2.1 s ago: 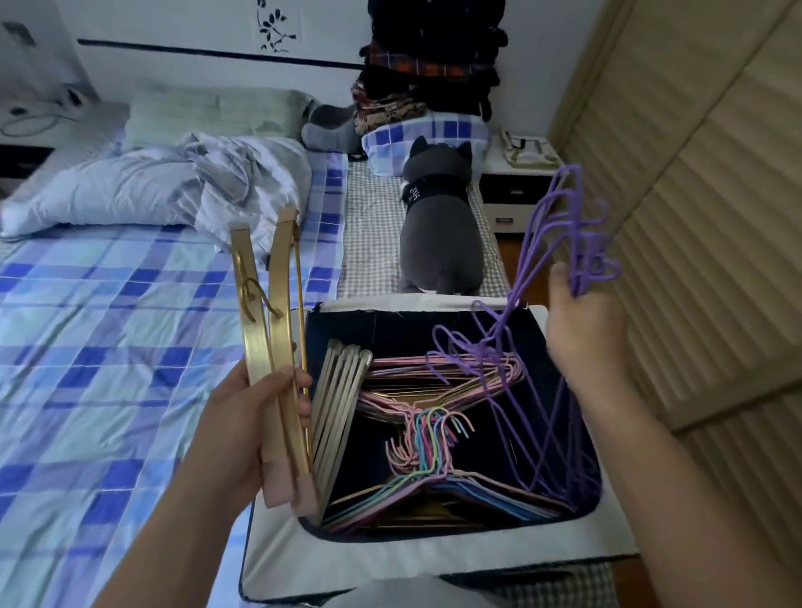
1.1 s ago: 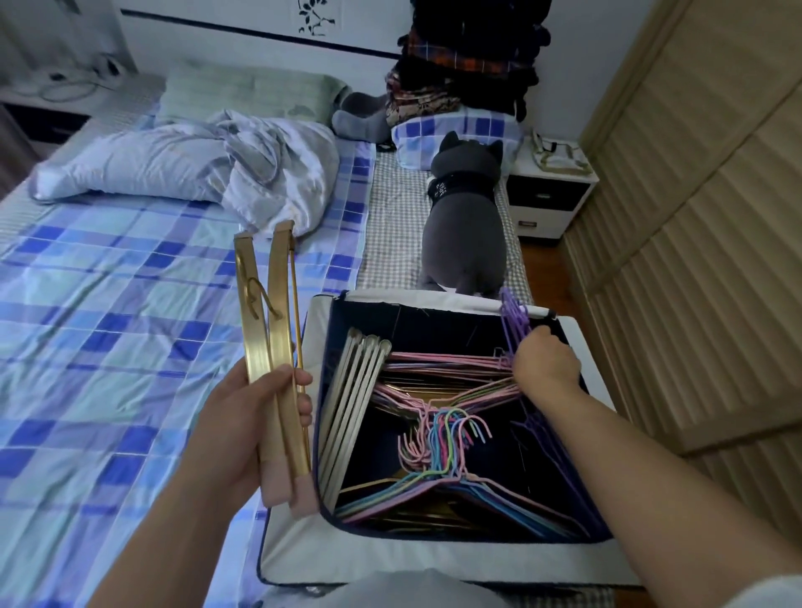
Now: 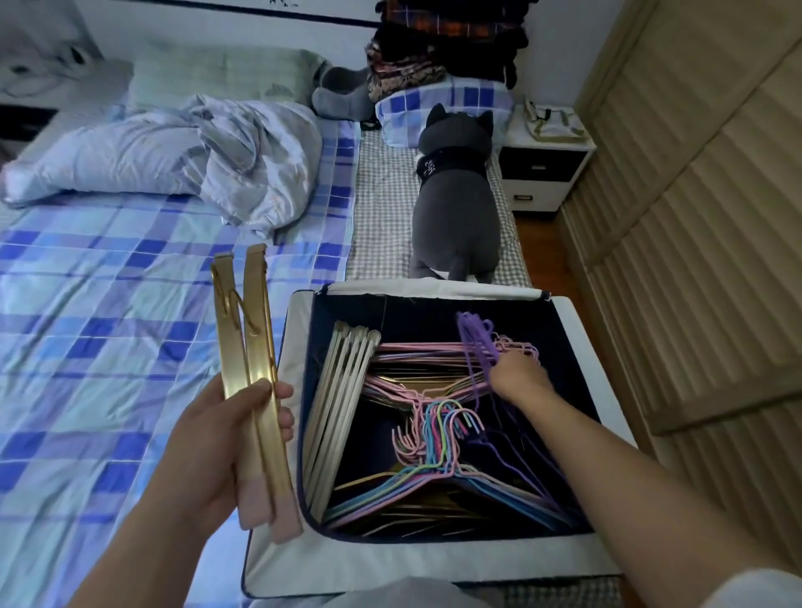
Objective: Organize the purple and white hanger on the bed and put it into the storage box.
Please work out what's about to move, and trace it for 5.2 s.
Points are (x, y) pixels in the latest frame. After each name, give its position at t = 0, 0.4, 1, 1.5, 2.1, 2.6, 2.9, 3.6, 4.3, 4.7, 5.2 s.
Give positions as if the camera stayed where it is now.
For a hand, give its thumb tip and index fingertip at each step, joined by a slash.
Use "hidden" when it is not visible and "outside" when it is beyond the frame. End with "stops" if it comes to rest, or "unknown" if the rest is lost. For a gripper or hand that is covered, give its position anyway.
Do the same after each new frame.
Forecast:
bunch of purple hangers: (499, 404) (517, 405) (504, 426) (490, 409) (514, 397) (502, 401) (502, 412) (515, 401) (508, 393) (500, 409) (519, 402)
pair of gold hangers: (253, 389) (275, 387) (277, 393) (287, 385) (283, 394) (298, 395) (291, 399) (309, 391) (311, 398) stops
left hand: (271, 385)/(278, 377) (293, 377)/(301, 371) (295, 386)/(302, 378) (304, 379)/(312, 373) (301, 388)/(312, 384) (315, 389)/(322, 381) (309, 394)/(316, 386) (329, 386)/(335, 382) (328, 391)/(332, 384) stops
right hand: (497, 370)/(500, 373) (517, 362)/(523, 363) (499, 450)/(498, 436) (466, 397)/(462, 397) (496, 434)/(499, 402) (481, 424)/(486, 395) (485, 429)/(487, 416) (496, 425)/(507, 410) (497, 433)/(505, 414) (490, 406)/(488, 422) (509, 435)/(517, 421)

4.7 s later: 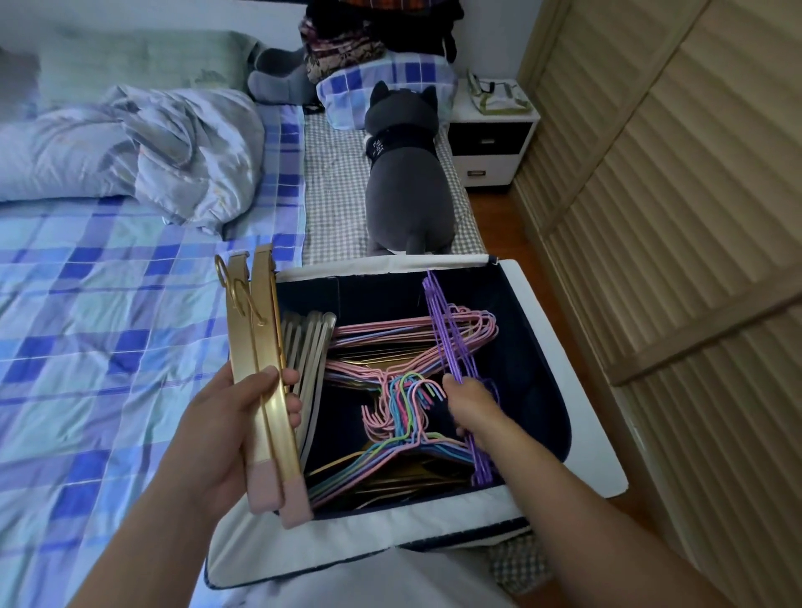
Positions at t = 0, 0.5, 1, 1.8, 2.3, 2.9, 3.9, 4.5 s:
bunch of purple hangers: (461, 374) (477, 364) (438, 388) (457, 346) (473, 347) (485, 351) (502, 349) (498, 344)
pair of gold hangers: (262, 381) (263, 381) (259, 370) (269, 364) (264, 375) (368, 346) (394, 360) (394, 364)
left hand: (280, 371)/(289, 366) (281, 374)/(285, 367) (278, 362)/(289, 357) (285, 352)/(296, 345) (282, 364)/(291, 359) (406, 349)/(391, 335) (420, 370)/(424, 378) (421, 379)/(422, 386)
right hand: (451, 372)/(451, 388) (470, 397)/(477, 382) (428, 432)/(423, 406) (467, 352)/(473, 345) (487, 367)/(490, 364) (492, 369)/(482, 378) (507, 371)/(501, 376) (501, 349)/(493, 359)

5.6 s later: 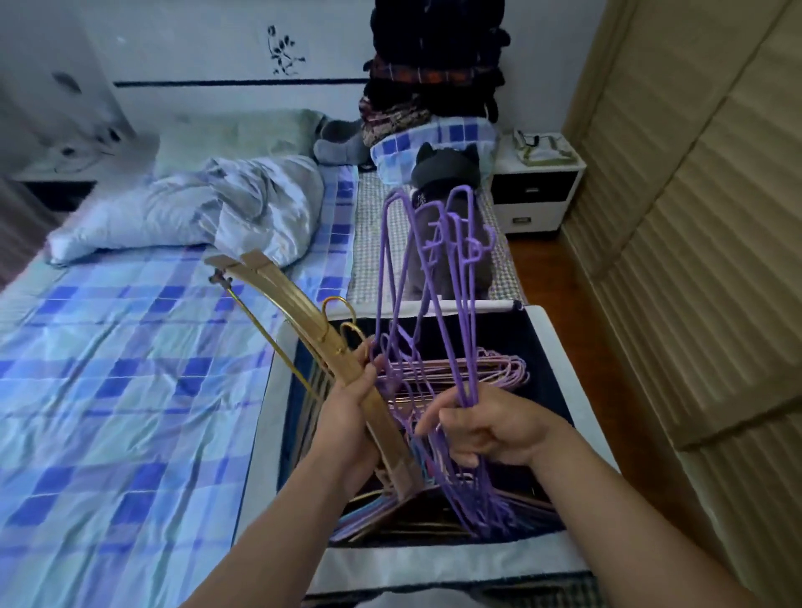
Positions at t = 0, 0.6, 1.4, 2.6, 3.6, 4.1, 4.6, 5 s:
bunch of purple hangers: (446, 351) (426, 351) (442, 362) (446, 352) (436, 359) (457, 362) (468, 359) (448, 348)
pair of gold hangers: (333, 366) (316, 359) (319, 359) (280, 320) (329, 364) (334, 363) (265, 317) (343, 323)
left hand: (377, 363)/(380, 339) (374, 352)/(370, 345) (375, 357)/(376, 363) (344, 339)/(348, 334) (366, 346)/(369, 345) (368, 340)/(381, 345) (307, 296)/(308, 296) (378, 315)/(385, 321)
right hand: (431, 416)/(412, 431) (436, 336)/(412, 330) (483, 327)/(463, 313) (512, 311)/(491, 302) (445, 323)/(429, 322) (484, 313)/(470, 310) (497, 308)/(486, 310) (472, 277)/(466, 276)

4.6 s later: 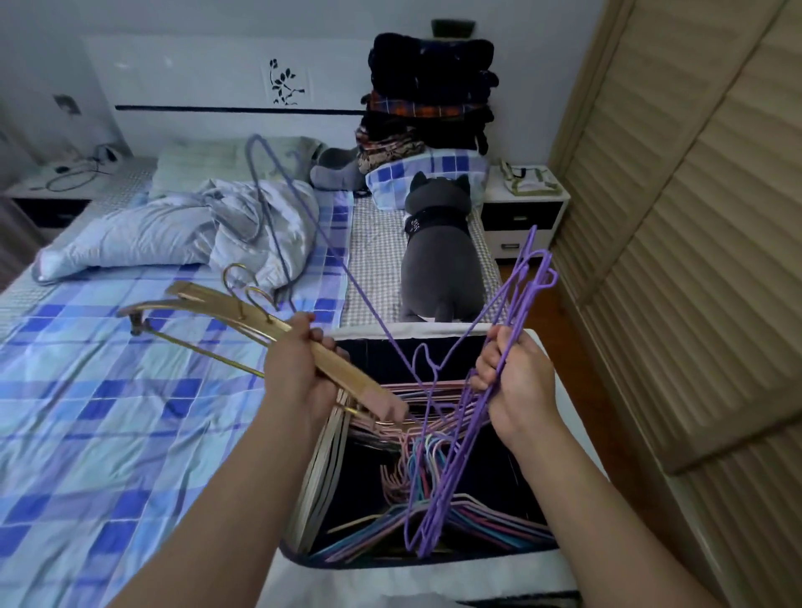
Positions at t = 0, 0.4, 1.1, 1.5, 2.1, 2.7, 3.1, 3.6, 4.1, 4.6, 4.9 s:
bunch of purple hangers: (470, 382) (451, 371) (432, 391) (433, 390) (444, 373) (438, 374) (433, 399) (413, 407) (408, 407) (412, 358) (421, 450)
pair of gold hangers: (273, 338) (349, 346) (385, 407) (371, 389) (354, 357) (344, 383) (358, 394) (348, 420) (368, 404) (220, 398) (204, 417)
left hand: (314, 319)/(316, 319) (382, 339)/(390, 344) (415, 367)/(426, 369) (395, 359)/(409, 357) (382, 384)/(397, 394) (383, 404)/(382, 414) (394, 437)/(380, 438) (389, 446)/(398, 458) (405, 427)/(405, 441) (262, 396)/(279, 396) (247, 405)/(264, 403)
right hand: (497, 333)/(487, 335) (473, 304)/(469, 303) (423, 341)/(407, 340) (423, 326)/(415, 326) (457, 297)/(441, 297) (450, 298)/(438, 296) (456, 313)/(436, 313) (435, 314)/(423, 310) (403, 368)/(391, 378) (420, 348)/(438, 365) (435, 421)/(457, 434)

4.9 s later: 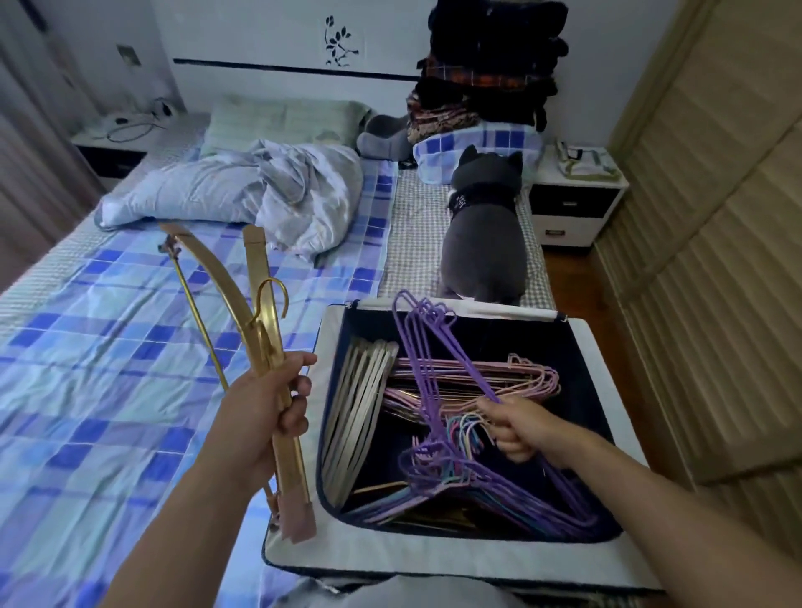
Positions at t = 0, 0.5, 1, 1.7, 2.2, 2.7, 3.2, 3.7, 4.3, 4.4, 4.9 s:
bunch of purple hangers: (464, 424) (499, 432) (517, 420) (527, 431) stops
pair of gold hangers: (263, 366) (274, 373) (289, 367) (311, 371) (440, 367) (453, 333) (449, 361) (428, 434) (416, 417) (407, 412) (413, 428)
left hand: (302, 359)/(318, 359) (316, 361)/(329, 360) (332, 353)/(345, 352) (355, 360)/(364, 360) (472, 362)/(491, 362) (478, 417)/(472, 420) (372, 412)/(365, 392) (422, 433)/(435, 434) (415, 432)/(417, 430) (411, 415)/(405, 418) (428, 417)/(418, 404)
right hand: (476, 399)/(498, 414) (519, 426)/(516, 448) (527, 419)/(534, 447) (547, 447)/(555, 456) (451, 341)/(437, 346) (460, 370)/(458, 358) (428, 353)/(430, 348) (435, 384)/(430, 407) (424, 424)/(421, 421) (404, 429)/(387, 428) (427, 433)/(414, 453)

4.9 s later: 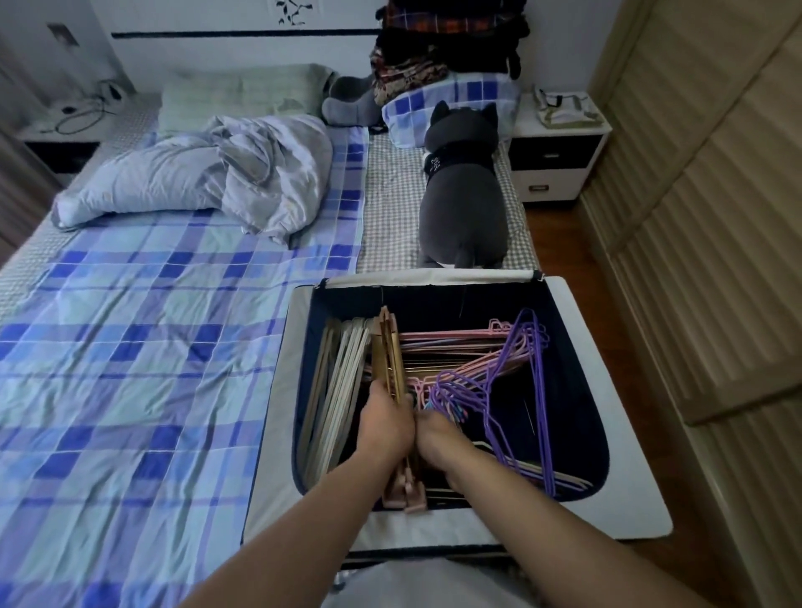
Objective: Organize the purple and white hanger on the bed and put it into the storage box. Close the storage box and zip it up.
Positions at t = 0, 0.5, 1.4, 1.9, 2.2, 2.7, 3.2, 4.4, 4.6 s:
pair of gold hangers: (395, 404) (420, 403) (393, 400) (389, 403) (389, 403) (389, 403) (389, 403) hidden hidden
white fabric storage box lid: (429, 277) (429, 277) (429, 277) (429, 277) (433, 278) (427, 272) (457, 284) (441, 384) (441, 389)
left hand: (406, 392)/(397, 380) (425, 402)/(444, 409) (383, 482)/(379, 467) (314, 450)/(309, 408) (319, 469)/(309, 422) (325, 446)/(318, 420) (349, 385)/(364, 395) (380, 477)/(376, 471) (370, 485)/(367, 482)
right hand: (406, 409)/(395, 430) (407, 439)/(406, 437) (424, 449)/(411, 421) (485, 362)/(474, 361) (546, 273)/(552, 263) (506, 242)/(515, 232) (542, 366)/(525, 351) (543, 277)/(535, 280) (539, 279)/(544, 283)

